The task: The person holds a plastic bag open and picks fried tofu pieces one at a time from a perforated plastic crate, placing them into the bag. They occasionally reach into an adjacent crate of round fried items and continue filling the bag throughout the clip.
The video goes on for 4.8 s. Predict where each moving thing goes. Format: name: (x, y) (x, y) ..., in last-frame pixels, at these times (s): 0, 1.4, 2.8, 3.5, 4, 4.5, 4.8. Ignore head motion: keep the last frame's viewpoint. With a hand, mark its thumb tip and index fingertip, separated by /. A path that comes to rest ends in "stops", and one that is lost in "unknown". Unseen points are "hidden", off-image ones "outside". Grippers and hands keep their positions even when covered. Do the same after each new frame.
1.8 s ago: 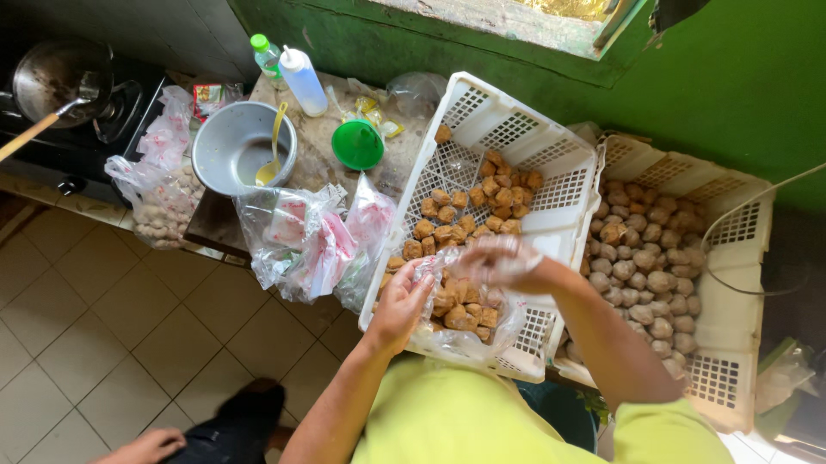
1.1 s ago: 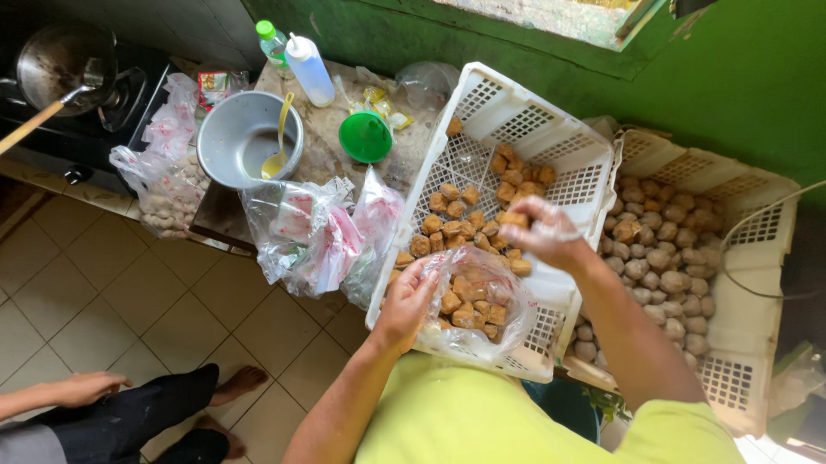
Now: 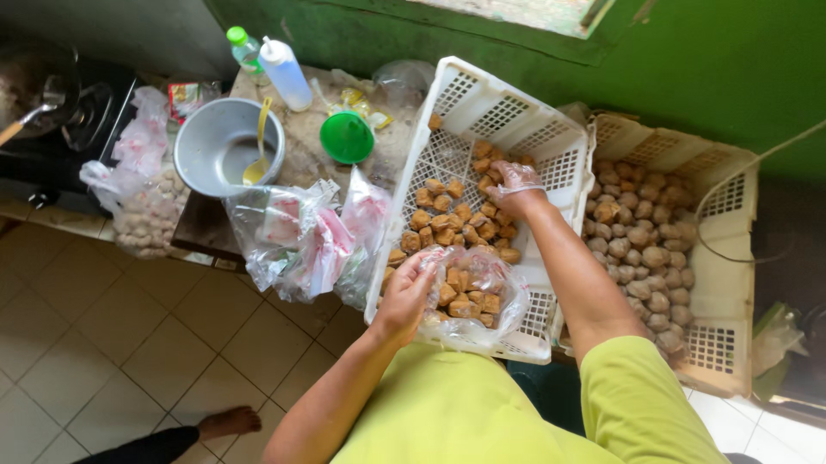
right hand: (482, 185)/(489, 158) (478, 145)/(473, 136) (490, 199)/(492, 199) (488, 188)/(487, 185) (472, 216)/(461, 198) (474, 220)/(489, 209) (480, 302)/(468, 292)

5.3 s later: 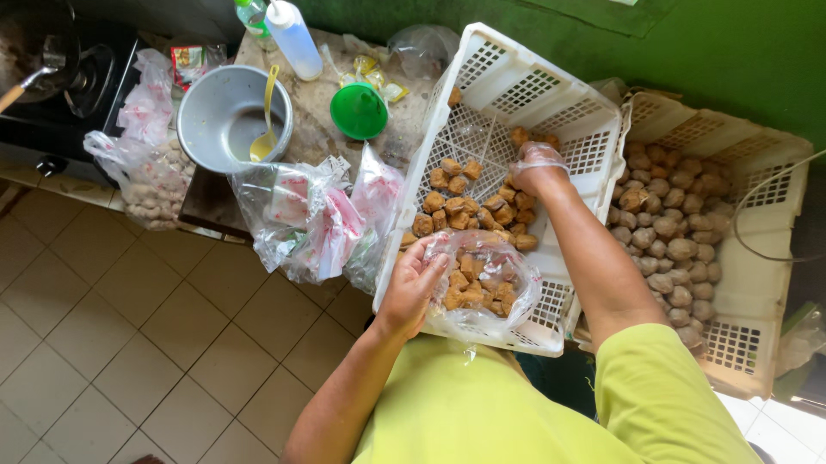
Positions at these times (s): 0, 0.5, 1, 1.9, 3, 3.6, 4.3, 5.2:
fried tofu piece: (632, 200) (632, 200) (639, 202) (628, 198) (489, 149) hidden hidden hidden
left hand: (444, 257)/(449, 239) (452, 258)/(457, 237) (440, 265)/(448, 254) (436, 263)/(443, 252) (455, 276)/(461, 268) (442, 258)/(452, 251) (429, 253)/(447, 246) (430, 252)/(448, 241)
right hand: (507, 167)/(517, 160) (486, 277)/(481, 263) (634, 199)/(662, 184) (647, 212)/(638, 187) (486, 154)/(484, 137) (501, 176)/(495, 170) (490, 173)/(488, 155) (458, 180)/(449, 170)

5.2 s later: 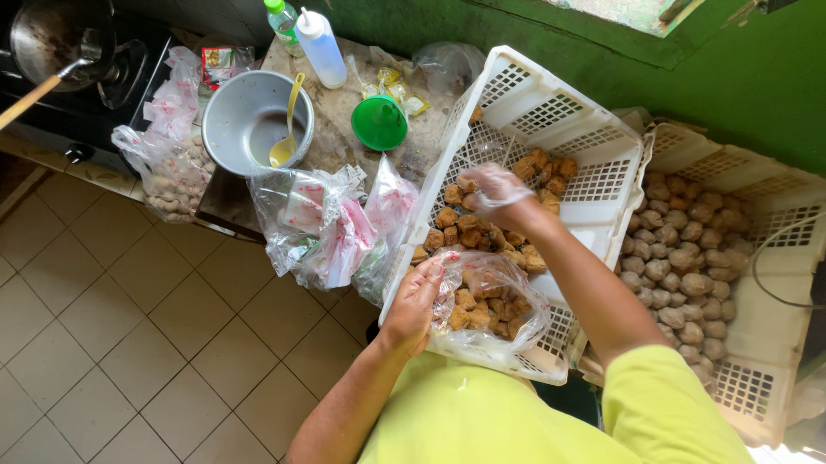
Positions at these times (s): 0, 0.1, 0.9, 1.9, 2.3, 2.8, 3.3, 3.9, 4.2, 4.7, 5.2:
left hand: (440, 268)/(459, 257) (439, 267)/(457, 258) (439, 268)/(460, 260) (438, 268)/(457, 259) (440, 267)/(460, 259) (441, 268)/(462, 258) (456, 290)/(464, 274) (466, 306)/(466, 277) (474, 304)/(459, 261) (459, 274)/(468, 270) (457, 282)/(472, 283)
right hand: (473, 196)/(465, 185) (457, 180)/(443, 170) (462, 206)/(470, 186) (530, 209)/(536, 197) (537, 217)/(544, 215) (508, 310)/(496, 299) (552, 352)/(561, 345) (528, 223)/(505, 205) (522, 220)/(492, 199) (535, 220)/(545, 207) (521, 235)/(520, 213)

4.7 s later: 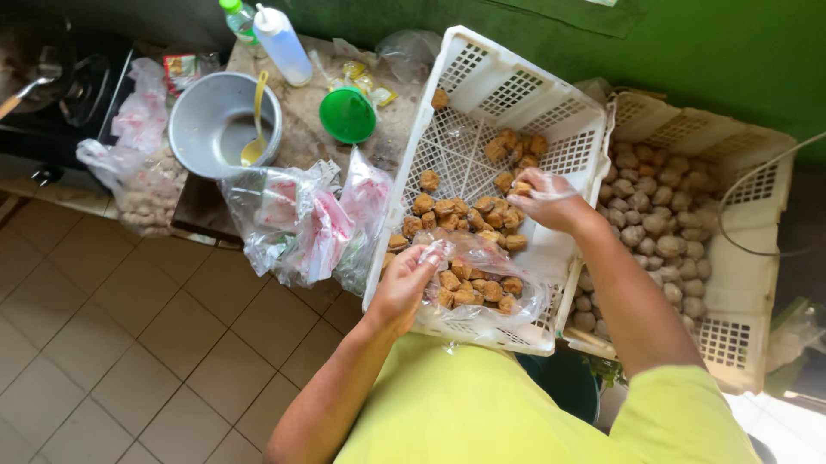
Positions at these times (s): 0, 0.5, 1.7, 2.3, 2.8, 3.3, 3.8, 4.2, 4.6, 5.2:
fried tofu piece: (440, 99) (440, 99) (440, 99) (440, 99) (440, 99) (440, 99) (440, 99) (451, 133) (462, 168) hidden
left hand: (438, 257)/(447, 253) (436, 266)/(451, 265) (443, 269)/(459, 272) (425, 269)/(442, 266) (425, 274)/(441, 270) (425, 270)/(441, 266) (422, 260)/(440, 256) (422, 267)/(439, 263) (421, 263)/(440, 256) (419, 263)/(436, 256)
right hand: (509, 198)/(517, 186) (497, 215)/(493, 193) (477, 210)/(477, 200) (534, 180)/(529, 172) (507, 153)/(489, 137) (513, 139)/(507, 135) (463, 249)/(459, 246) (433, 115)/(433, 100) (465, 180)/(468, 166) (526, 167)/(524, 159)

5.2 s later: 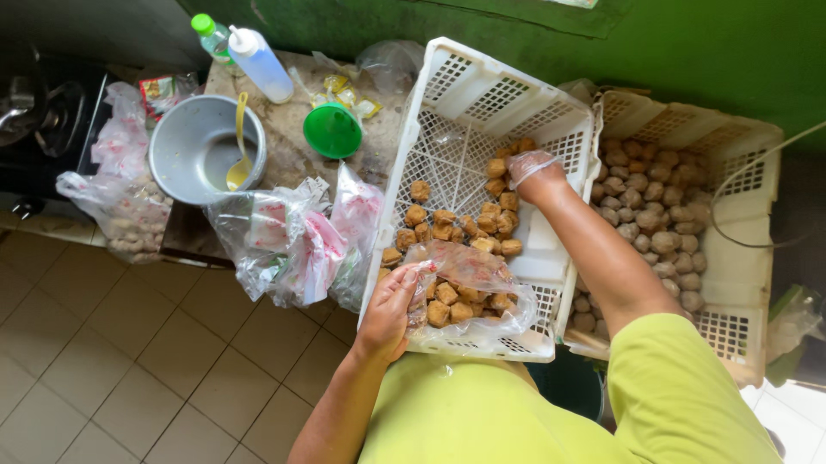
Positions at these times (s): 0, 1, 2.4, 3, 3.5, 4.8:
right hand: (514, 168)/(512, 160) (508, 190)/(514, 186) (525, 155)/(520, 145) (513, 144)/(516, 132) (471, 239)/(470, 237) (502, 202)/(498, 196)

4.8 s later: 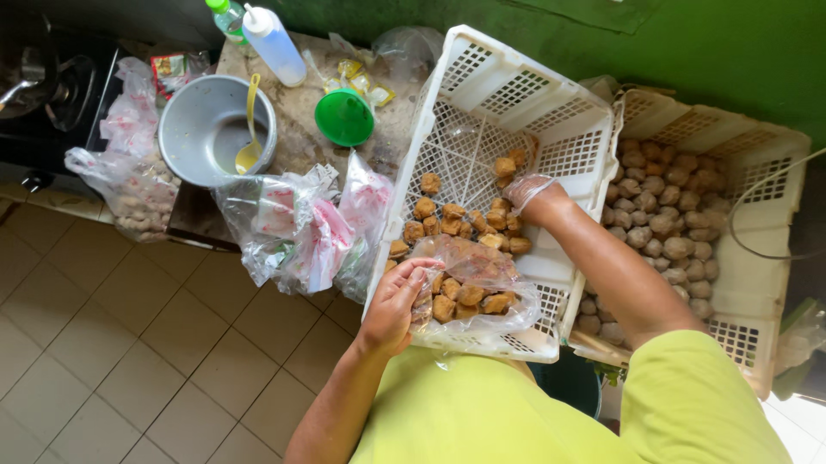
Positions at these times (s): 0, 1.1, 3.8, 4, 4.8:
clear plastic bag of fried tofu: (471, 289) (461, 287) (344, 342) (344, 313) (346, 300)
left hand: (423, 271)/(440, 267) (446, 337)/(447, 326) (331, 335)/(334, 349) (331, 304)/(331, 318) (306, 395)/(309, 393)
right hand: (513, 198)/(509, 192) (495, 216)/(487, 207) (496, 402)/(503, 381) (518, 430)/(527, 415) (540, 205)/(541, 201)

